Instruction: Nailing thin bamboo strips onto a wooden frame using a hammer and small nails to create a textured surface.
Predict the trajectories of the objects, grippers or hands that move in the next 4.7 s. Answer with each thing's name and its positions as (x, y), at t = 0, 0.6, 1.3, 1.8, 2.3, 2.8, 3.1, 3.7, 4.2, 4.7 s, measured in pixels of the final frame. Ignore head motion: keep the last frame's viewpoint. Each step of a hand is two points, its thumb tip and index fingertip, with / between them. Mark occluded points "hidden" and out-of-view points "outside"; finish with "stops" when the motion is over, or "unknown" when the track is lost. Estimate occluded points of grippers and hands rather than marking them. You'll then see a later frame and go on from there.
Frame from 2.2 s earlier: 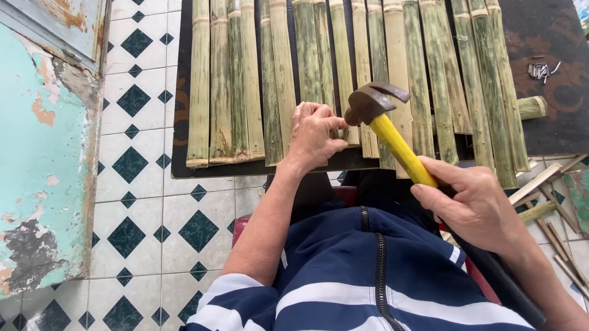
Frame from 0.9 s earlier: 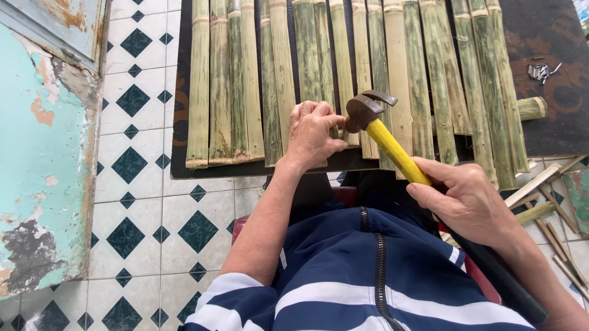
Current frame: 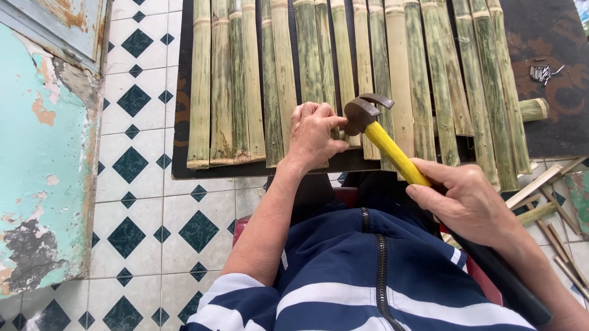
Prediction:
claw hammer with yellow and black handle: (399, 159) (401, 156) (400, 160) (434, 127) (416, 139) (420, 137) (411, 143) (413, 139) (415, 139) (418, 139)
left hand: (348, 146)/(349, 126) (348, 146)/(347, 125) (347, 145)/(348, 126) (347, 144)/(347, 132) (352, 135)/(346, 137) stops
right hand: (411, 189)/(396, 170) (413, 188)/(401, 178) (415, 194)/(398, 176) (438, 152)/(438, 117) (425, 159)/(420, 126) (428, 159)/(425, 125) (421, 162)/(416, 129) (423, 163)/(420, 127) (423, 161)/(423, 126) (426, 165)/(425, 127)

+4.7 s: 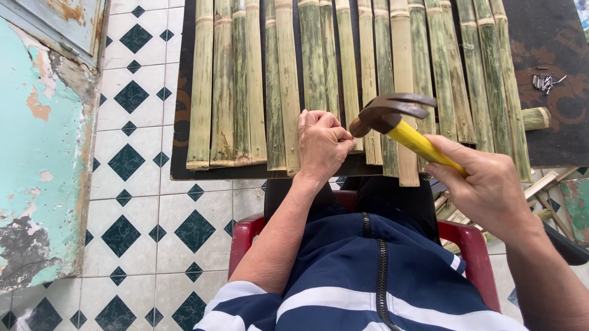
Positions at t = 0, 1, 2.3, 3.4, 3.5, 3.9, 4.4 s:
claw hammer with yellow and black handle: (422, 146) (415, 151) (409, 142) (419, 138) (417, 136) (407, 134) (406, 134)
left hand: (356, 139)/(352, 141) (357, 139)/(351, 142) (359, 140)/(352, 142) (349, 158)/(354, 150) stops
right hand: (430, 172)/(430, 134) (427, 170)/(420, 151) (408, 153)/(407, 132) (417, 152)/(415, 125) (414, 150)/(411, 126) (408, 149)/(404, 120) (408, 148)/(402, 121)

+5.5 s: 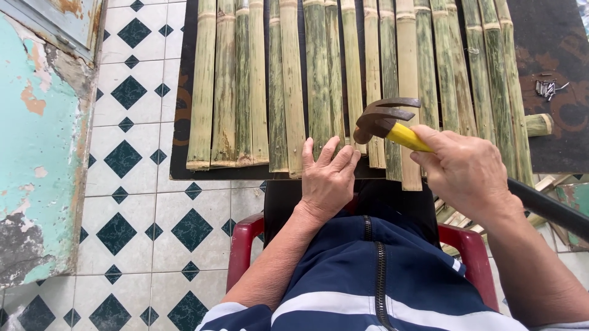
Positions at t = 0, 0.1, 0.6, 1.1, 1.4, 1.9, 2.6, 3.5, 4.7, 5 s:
claw hammer with yellow and black handle: (411, 139) (413, 138) (417, 138) (421, 135) (413, 140) (414, 139) (419, 137) (421, 137) (437, 132) (439, 132)
left hand: (351, 160)/(358, 151) (351, 161)/(357, 152) (351, 161)/(358, 152) (350, 160)/(358, 152) (350, 160)/(358, 151) (350, 160)/(359, 152) (349, 161)/(357, 153) (350, 163)/(358, 151) (397, 209)/(429, 201) (400, 210)/(405, 212)
right hand: (414, 154)/(412, 128) (416, 154)/(414, 126) (417, 154)/(415, 130) (420, 152)/(418, 130) (416, 155)/(413, 131) (415, 153)/(413, 130) (418, 154)/(416, 135) (419, 153)/(416, 130) (433, 145)/(433, 131) (434, 146)/(433, 126)

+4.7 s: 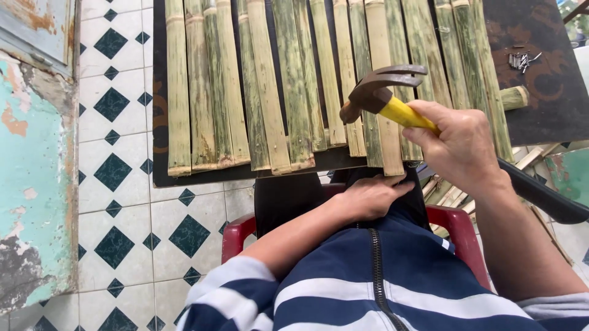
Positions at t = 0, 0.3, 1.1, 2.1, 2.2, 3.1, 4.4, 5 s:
claw hammer with yellow and black handle: (409, 117) (409, 117) (389, 124) (384, 128) (387, 125) (389, 124) (388, 121) (395, 120)
left hand: (383, 196)/(414, 185) (388, 197)/(393, 199) (341, 146)/(332, 120) (343, 141)/(332, 121) (343, 144)/(334, 120) (342, 143)/(331, 120) (300, 132)/(294, 136) (338, 140)/(334, 133)
right hand: (406, 130)/(405, 116) (406, 131)/(403, 111) (390, 137)/(386, 116) (384, 141)/(381, 121) (388, 138)/(383, 115) (390, 135)/(388, 119) (390, 133)/(385, 118) (397, 135)/(393, 111)

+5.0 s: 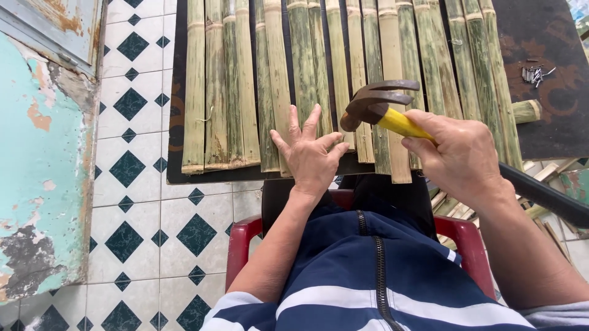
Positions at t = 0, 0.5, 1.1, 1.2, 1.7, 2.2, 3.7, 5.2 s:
right hand: (406, 140)/(403, 117) (403, 140)/(403, 121) (395, 144)/(397, 131) (398, 143)/(396, 123) (395, 145)/(394, 127) (399, 143)/(398, 124) (403, 142)/(403, 123) (399, 148)/(396, 121)

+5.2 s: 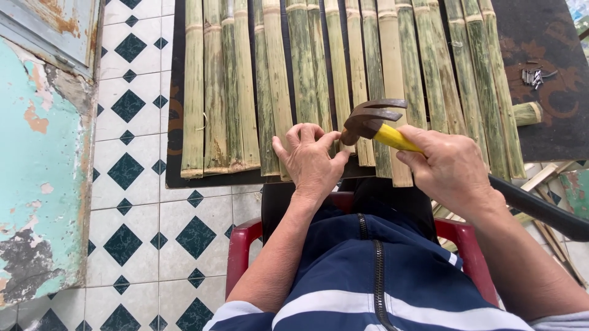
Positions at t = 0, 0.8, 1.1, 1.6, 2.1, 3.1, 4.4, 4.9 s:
right hand: (400, 153)/(397, 126) (403, 150)/(398, 125) (404, 147)/(402, 124) (393, 149)/(396, 132) (391, 145)/(394, 133) (398, 147)/(396, 136) stops

